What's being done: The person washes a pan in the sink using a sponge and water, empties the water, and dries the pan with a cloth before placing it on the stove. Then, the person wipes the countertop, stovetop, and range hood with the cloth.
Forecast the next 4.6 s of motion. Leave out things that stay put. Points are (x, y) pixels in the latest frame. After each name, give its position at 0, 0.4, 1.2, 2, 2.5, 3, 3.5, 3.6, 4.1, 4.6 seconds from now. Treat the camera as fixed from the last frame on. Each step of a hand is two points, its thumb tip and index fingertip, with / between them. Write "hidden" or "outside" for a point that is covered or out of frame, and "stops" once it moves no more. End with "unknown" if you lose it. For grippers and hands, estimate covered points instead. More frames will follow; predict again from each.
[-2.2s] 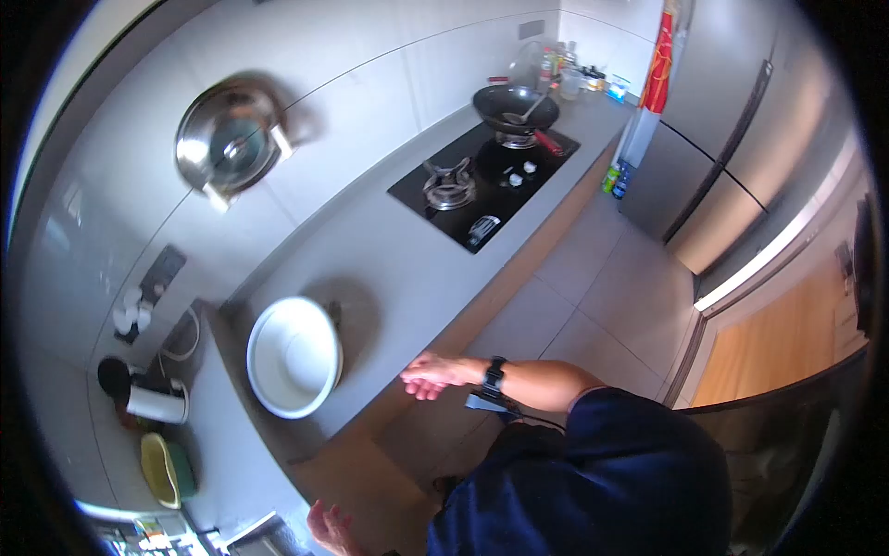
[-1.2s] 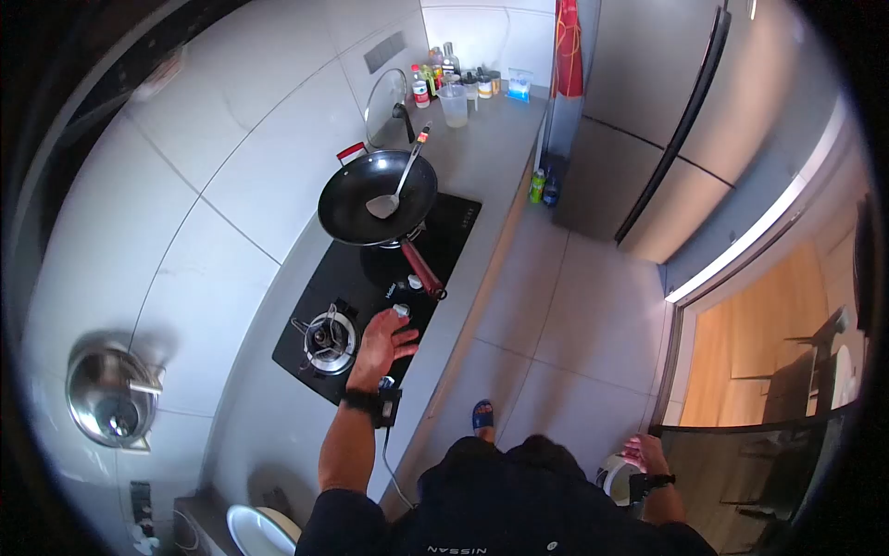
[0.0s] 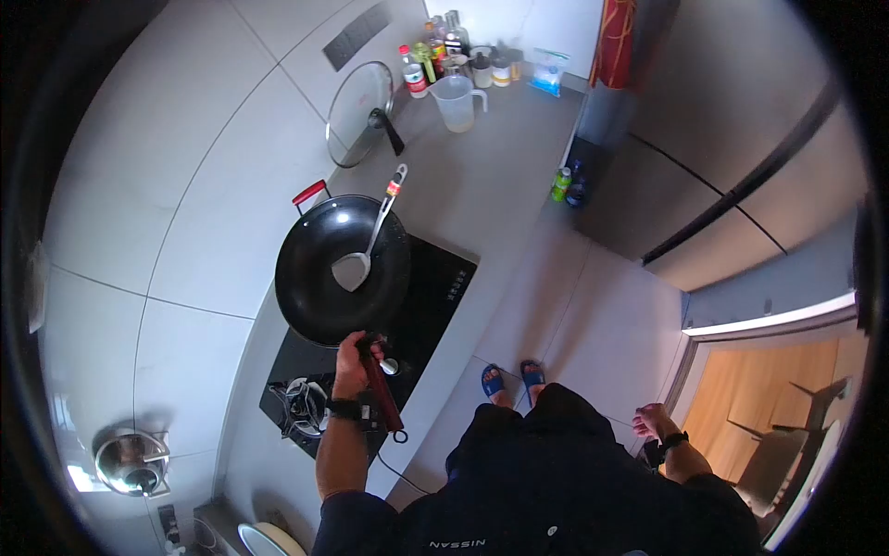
black wok with red handles: (343, 271) (321, 324) outside outside outside outside outside outside outside outside
metal spatula: (374, 239) (346, 277) outside outside outside outside outside outside outside outside
left hand: (361, 334)/(374, 339) (357, 397)/(372, 397) outside outside outside outside outside outside outside outside
right hand: (635, 410)/(636, 414) (624, 357)/(625, 360) (530, 389)/(534, 391) (390, 537)/(397, 537) outside outside outside outside outside outside

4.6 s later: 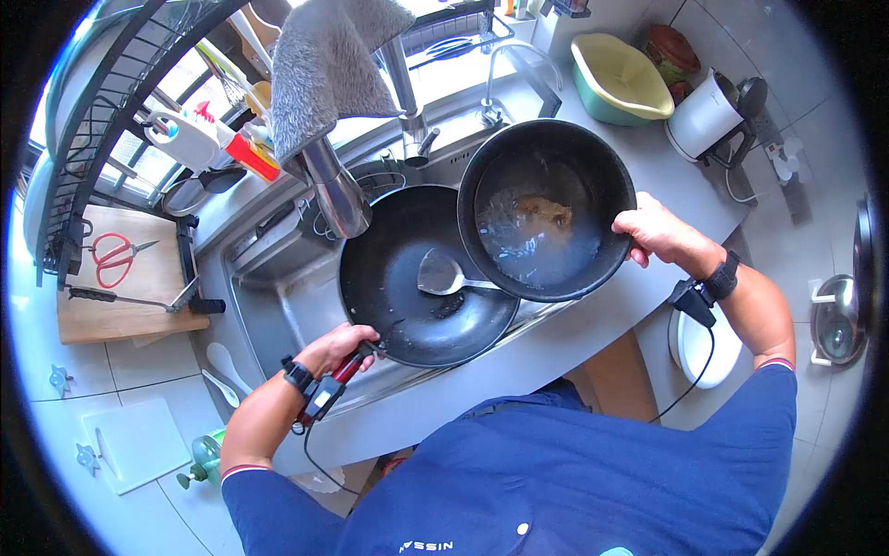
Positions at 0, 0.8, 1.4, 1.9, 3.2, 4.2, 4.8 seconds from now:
black wok with red handles: (428, 278) (449, 270) (457, 266) (455, 272) (455, 259) stops
metal spatula: (468, 282) (477, 278) (481, 276) hidden (536, 254) (507, 250) (443, 285)
dark metal inner pot: (546, 210) (497, 217) (488, 212) (495, 207) (644, 194) (651, 186) (651, 186)
tan sponge: (543, 215) (504, 224) hidden hidden (484, 270) stops
left hand: (376, 334)/(379, 349) (408, 310)/(410, 321) (414, 313)/(416, 323) (403, 320)/(405, 322) (402, 315)/(403, 310) (422, 305)/(424, 300) (452, 283)/(478, 296)
right hand: (618, 225)/(617, 238) (564, 230)/(556, 201) (548, 240)/(561, 194) (553, 227)/(576, 180) (679, 244)/(667, 256) (545, 254)/(548, 247) (445, 302)/(466, 324)

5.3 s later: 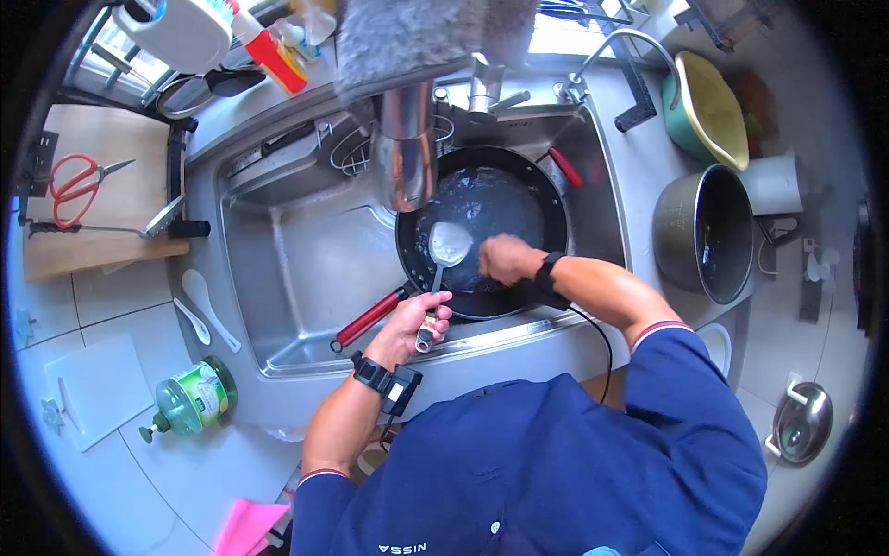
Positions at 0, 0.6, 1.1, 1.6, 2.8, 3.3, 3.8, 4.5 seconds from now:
metal spatula: (438, 281) (446, 286) (443, 283) (444, 285) (440, 280) (435, 277) (442, 271) (423, 270)
tan sponge: (486, 263) (463, 243) (444, 227) (449, 261) (446, 228) (460, 219) (439, 274) (488, 217)
left hand: (440, 295)/(447, 297) (450, 304)/(457, 301) (449, 302)/(455, 298) (449, 300)/(456, 296) (447, 300)/(454, 297) (441, 298)/(448, 295) (448, 293)/(443, 296) (420, 299)/(410, 297)
right hand: (493, 274)/(493, 270) (452, 257)/(451, 253) (450, 229)/(451, 222) (457, 260)/(456, 252) (446, 230)/(446, 224) (466, 215)/(466, 210) (444, 265)/(441, 263) (481, 207)/(491, 213)

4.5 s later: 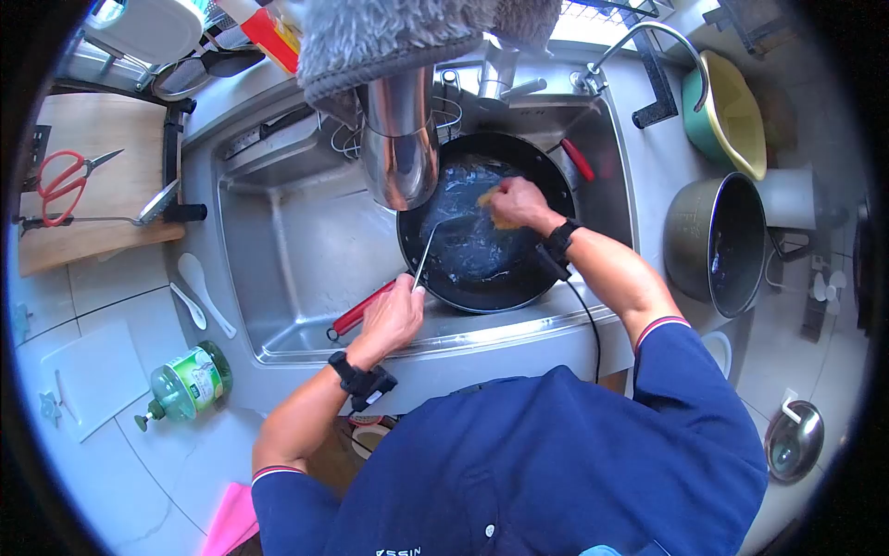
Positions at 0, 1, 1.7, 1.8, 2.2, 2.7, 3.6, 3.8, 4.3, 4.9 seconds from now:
metal spatula: (424, 261) (430, 275) (432, 272) (430, 274) (433, 278) (424, 253) (707, 262) (721, 285) (725, 295) (725, 295)
tan sponge: (495, 207) hidden (472, 210) (481, 202) (451, 212) (465, 205) (498, 256) (499, 254) stops
left hand: (419, 291)/(409, 288) (405, 315)/(401, 305) (404, 321)/(401, 308) (401, 322)/(399, 309) (398, 321)/(397, 314) (402, 306)/(399, 293) (705, 305)/(695, 321) (731, 302)/(724, 316) (741, 309)/(711, 313) (409, 280)/(395, 265)
right hand: (487, 197)/(498, 203) (470, 214)/(475, 222) (471, 178)/(456, 203) (477, 174)/(457, 194) (453, 204)/(458, 215) (473, 187)/(466, 195) (517, 279)/(510, 293) (537, 284)/(523, 296) (558, 277)/(541, 285) (508, 250)/(511, 251)

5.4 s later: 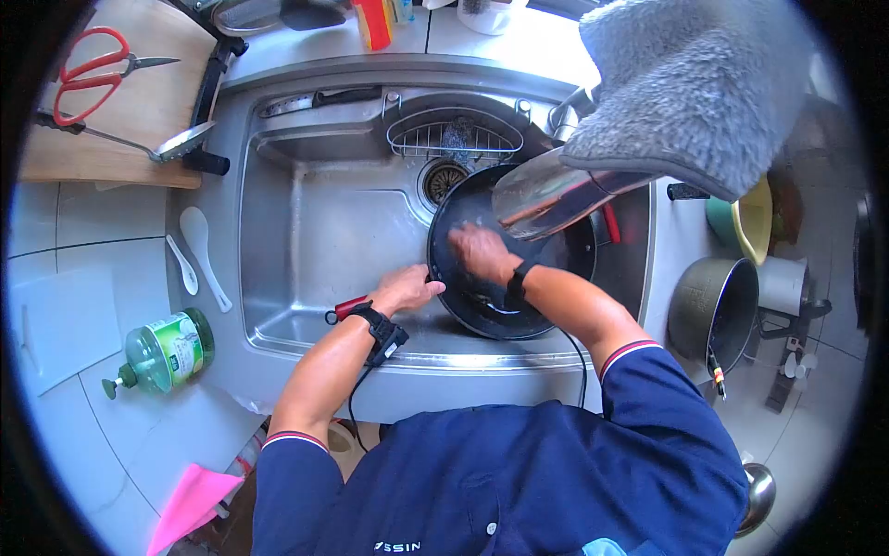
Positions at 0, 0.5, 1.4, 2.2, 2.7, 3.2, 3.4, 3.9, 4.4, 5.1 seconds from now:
tan sponge: (522, 260) (524, 242) (472, 226) (493, 312) (455, 288) (543, 287) (539, 295) (439, 305) (523, 325) (491, 215)
left hand: (440, 286)/(429, 282) (442, 288)/(428, 281) (441, 286)/(428, 281) (442, 288)/(425, 284) (441, 291)/(424, 290) (441, 291)/(428, 288) (443, 288)/(429, 286) (443, 257)/(445, 293) (438, 291)/(441, 280) (432, 280)/(425, 279)
right hand: (463, 248)/(457, 242) (529, 248)/(527, 239) (472, 225)/(467, 217) (498, 320)/(504, 319) (449, 274)/(447, 274) (549, 289)/(551, 290) (549, 299)/(550, 298) (428, 292)/(436, 290) (520, 325)/(519, 324) (495, 216)/(493, 206)

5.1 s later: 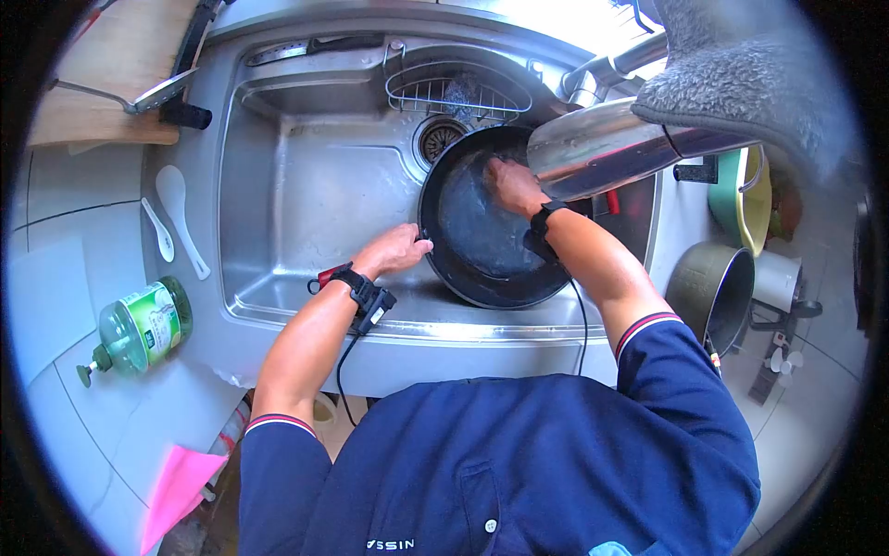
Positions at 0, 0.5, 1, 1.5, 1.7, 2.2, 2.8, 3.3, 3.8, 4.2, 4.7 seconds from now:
tan sponge: (490, 178) (489, 266) (503, 259) (516, 253) (474, 260) (495, 270) (519, 282) (491, 254) (462, 225) (476, 206) (493, 183)
right hand: (494, 179)/(493, 169) (500, 269)/(490, 262) (500, 168)/(493, 161) (527, 260)/(521, 253) (484, 269)/(473, 262) (535, 160)/(533, 156) (527, 290)/(529, 289) (517, 200)/(517, 192) (469, 236)/(464, 224) (478, 234)/(468, 223) (494, 191)/(494, 177)

